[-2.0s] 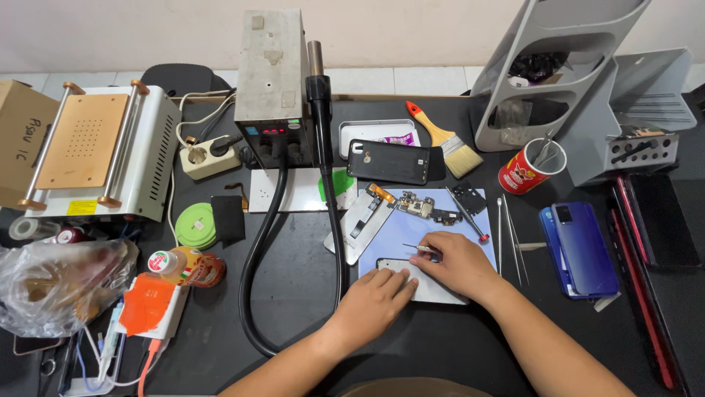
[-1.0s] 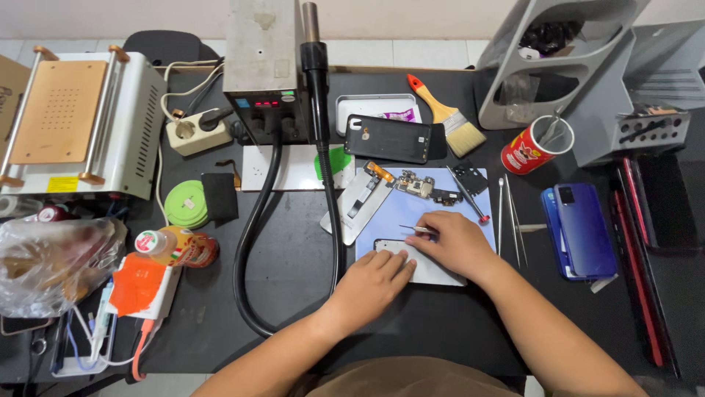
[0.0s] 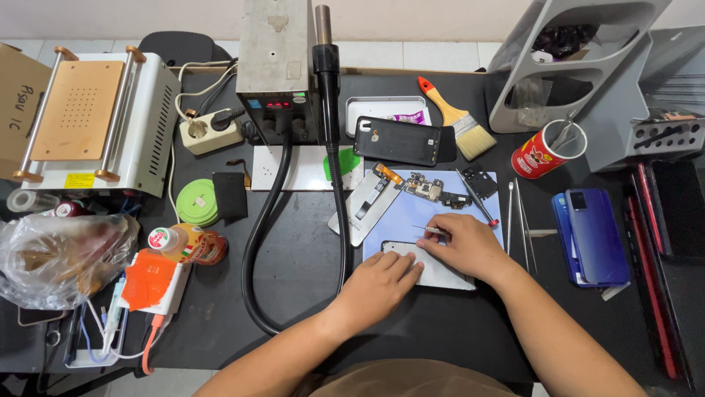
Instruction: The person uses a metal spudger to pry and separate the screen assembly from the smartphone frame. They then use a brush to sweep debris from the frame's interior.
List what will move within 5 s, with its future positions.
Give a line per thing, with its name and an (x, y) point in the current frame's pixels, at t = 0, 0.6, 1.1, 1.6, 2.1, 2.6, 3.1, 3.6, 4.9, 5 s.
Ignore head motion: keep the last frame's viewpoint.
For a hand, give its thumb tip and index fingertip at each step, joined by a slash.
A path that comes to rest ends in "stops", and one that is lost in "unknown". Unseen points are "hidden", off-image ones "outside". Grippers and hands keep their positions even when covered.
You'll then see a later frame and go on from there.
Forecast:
thin metal spudger: (433, 229) (434, 230) (431, 232) (433, 244) (423, 243) (431, 245) (426, 244) (420, 243) (434, 231) (436, 231)
right hand: (418, 245)/(429, 238) (420, 246)/(433, 238) (415, 245)/(432, 240) (440, 252)/(430, 241) (438, 257)/(422, 241) (444, 257)/(426, 243) (438, 256)/(425, 243) (430, 254)/(418, 243) (415, 242)/(445, 239) (419, 244)/(444, 241)

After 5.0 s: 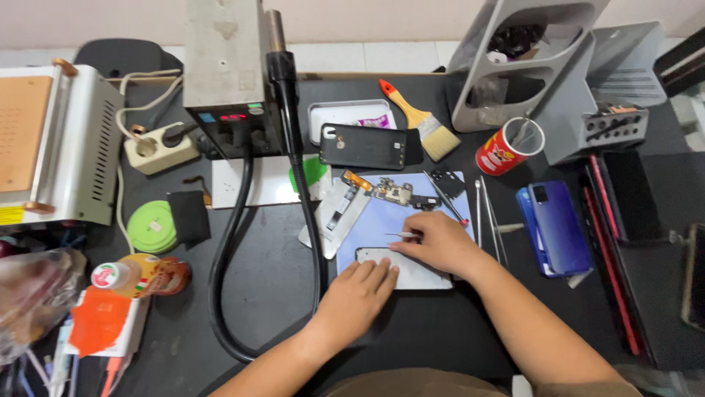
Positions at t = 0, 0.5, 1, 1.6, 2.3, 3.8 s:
thin metal spudger: (407, 235) (407, 235) (395, 237) (386, 246) (384, 247) (396, 241)
right hand: (390, 250)/(414, 244) (393, 250)/(409, 242) (386, 250)/(402, 242) stops

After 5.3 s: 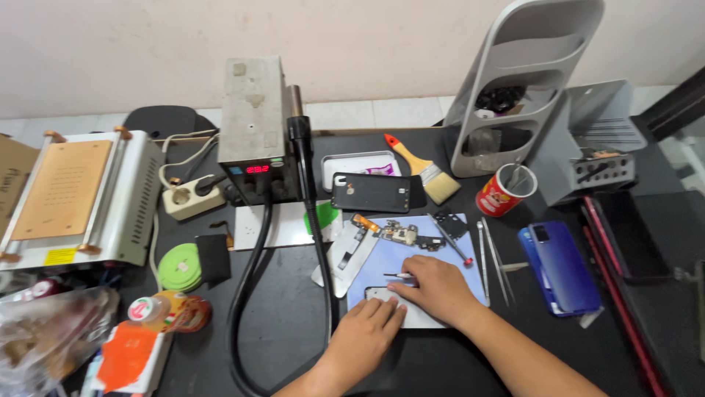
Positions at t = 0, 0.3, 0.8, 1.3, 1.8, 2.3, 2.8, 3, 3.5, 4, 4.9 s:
right hand: (391, 288)/(410, 279) (397, 296)/(408, 279) (398, 291)/(410, 278) (390, 288)/(406, 276) (391, 292)/(403, 276) (399, 287)/(410, 271) (400, 288)/(408, 273) (406, 287)/(411, 273) (401, 288)/(408, 272) (398, 286)/(410, 270) (404, 291)/(409, 276)

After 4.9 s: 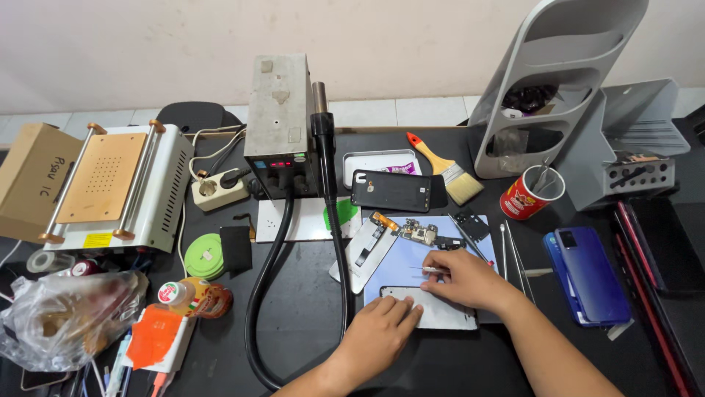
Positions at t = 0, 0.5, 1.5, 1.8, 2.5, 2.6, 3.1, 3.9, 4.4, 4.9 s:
thin metal spudger: (431, 269) (424, 268) (431, 289) (432, 289) (434, 291) (430, 290) (434, 291) (429, 278) stops
right hand: (419, 291)/(425, 277) (421, 284)/(425, 267) (444, 299)/(430, 288) (447, 299)/(432, 288) (445, 301)/(429, 289) (444, 300)/(429, 289) (443, 300)/(428, 290) (436, 290)/(425, 278) (414, 291)/(425, 279) (414, 291)/(427, 282)

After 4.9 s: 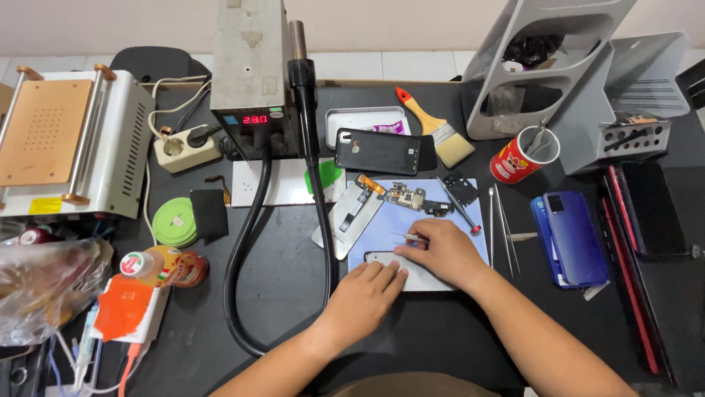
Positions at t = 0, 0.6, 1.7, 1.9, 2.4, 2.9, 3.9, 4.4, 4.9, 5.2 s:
right hand: (401, 253)/(414, 244) (396, 252)/(414, 245) (405, 251)/(416, 246) (403, 252)/(413, 242) (395, 252)/(413, 247) (386, 252)/(408, 246) (402, 240)/(409, 238) (397, 250)/(400, 239) (418, 248)/(406, 238) (427, 257)/(414, 248)

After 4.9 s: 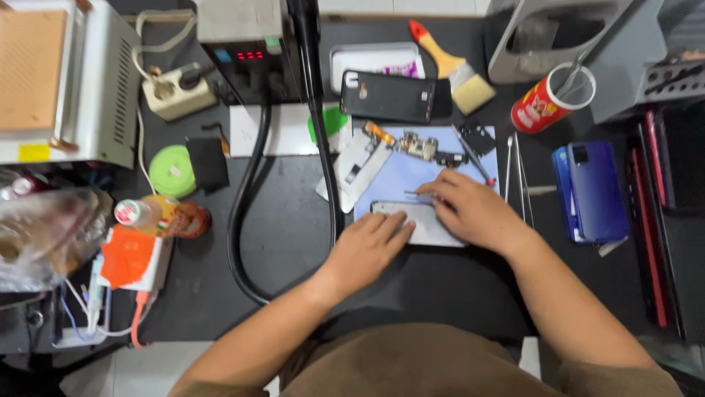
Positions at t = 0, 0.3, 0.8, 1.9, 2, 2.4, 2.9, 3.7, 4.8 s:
thin metal spudger: (424, 194) (427, 205) (431, 201) (421, 202) (417, 204) (418, 202) (417, 203) (422, 204) (410, 203)
right hand: (433, 204)/(420, 193) (443, 215)/(428, 204) (447, 213)/(431, 200) (431, 213)/(417, 201) (432, 215)/(418, 201) (430, 214)/(415, 202) (428, 212)/(416, 202) (430, 214)/(417, 203) (421, 214)/(409, 204)

